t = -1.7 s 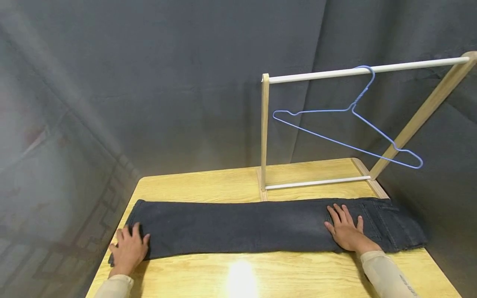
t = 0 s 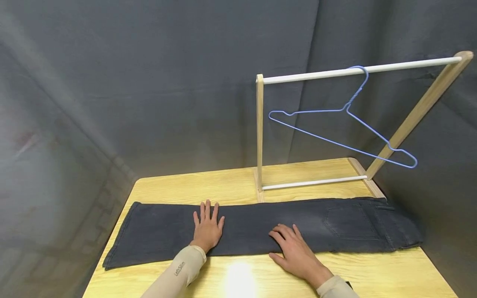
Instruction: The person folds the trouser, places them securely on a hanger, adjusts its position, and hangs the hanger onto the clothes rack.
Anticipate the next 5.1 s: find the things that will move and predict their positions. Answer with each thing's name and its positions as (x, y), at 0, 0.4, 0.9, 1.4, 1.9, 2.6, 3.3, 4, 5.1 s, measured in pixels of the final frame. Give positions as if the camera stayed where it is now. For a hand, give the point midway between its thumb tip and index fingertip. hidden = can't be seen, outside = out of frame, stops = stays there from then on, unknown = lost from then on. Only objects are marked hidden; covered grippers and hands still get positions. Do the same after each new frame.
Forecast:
left hand: (225, 212) (236, 217) (231, 217) (231, 217) stops
right hand: (271, 248) (255, 253) (263, 247) (241, 251) (248, 244) (316, 241) (315, 251) (361, 206) (378, 199)

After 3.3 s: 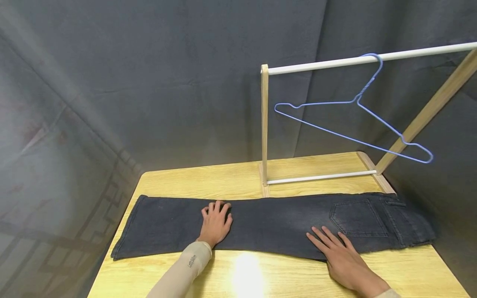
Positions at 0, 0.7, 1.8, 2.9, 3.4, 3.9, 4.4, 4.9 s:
left hand: (233, 211) (233, 211) (233, 209) (215, 205) (204, 205) (157, 213) (123, 223) (133, 220)
right hand: (321, 247) (370, 202) (388, 196) (374, 191) unknown

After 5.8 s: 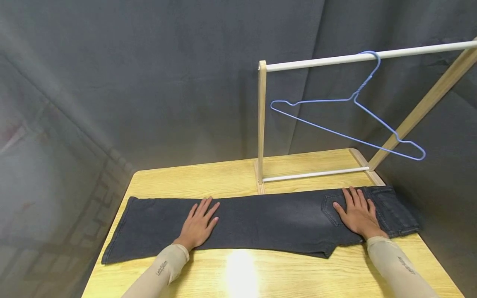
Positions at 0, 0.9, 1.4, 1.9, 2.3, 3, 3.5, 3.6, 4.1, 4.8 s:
left hand: (220, 213) (142, 219) (212, 209) (257, 217) unknown

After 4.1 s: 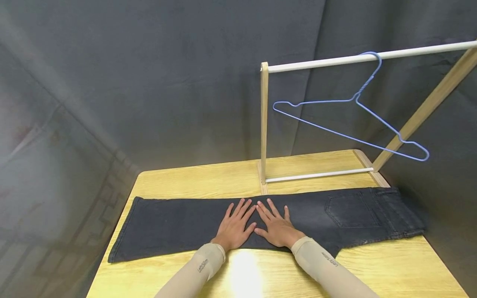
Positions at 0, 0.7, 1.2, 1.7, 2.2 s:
right hand: (257, 221) (292, 217) (329, 200) (356, 192) (357, 194)

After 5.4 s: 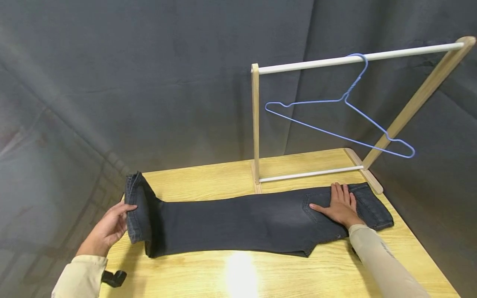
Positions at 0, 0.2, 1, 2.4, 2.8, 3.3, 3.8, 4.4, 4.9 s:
dark denim trousers: (250, 223) (250, 223) (263, 223) (268, 223) stops

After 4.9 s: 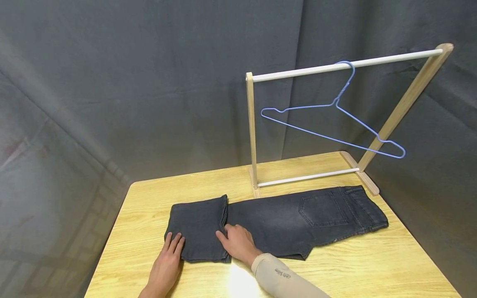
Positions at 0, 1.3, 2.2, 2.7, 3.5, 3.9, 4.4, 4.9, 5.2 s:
dark denim trousers: (268, 225) (276, 219) (280, 216) (275, 223) (274, 224) (272, 224) (272, 223) (271, 224) (276, 222)
left hand: (181, 251) (186, 248) (201, 244) (195, 242) (199, 244) (200, 245) (201, 245) (202, 245) (206, 245)
right hand: (222, 236) (242, 223) (276, 227) (278, 220) (278, 206) (275, 212) (270, 212) (273, 212) (284, 207)

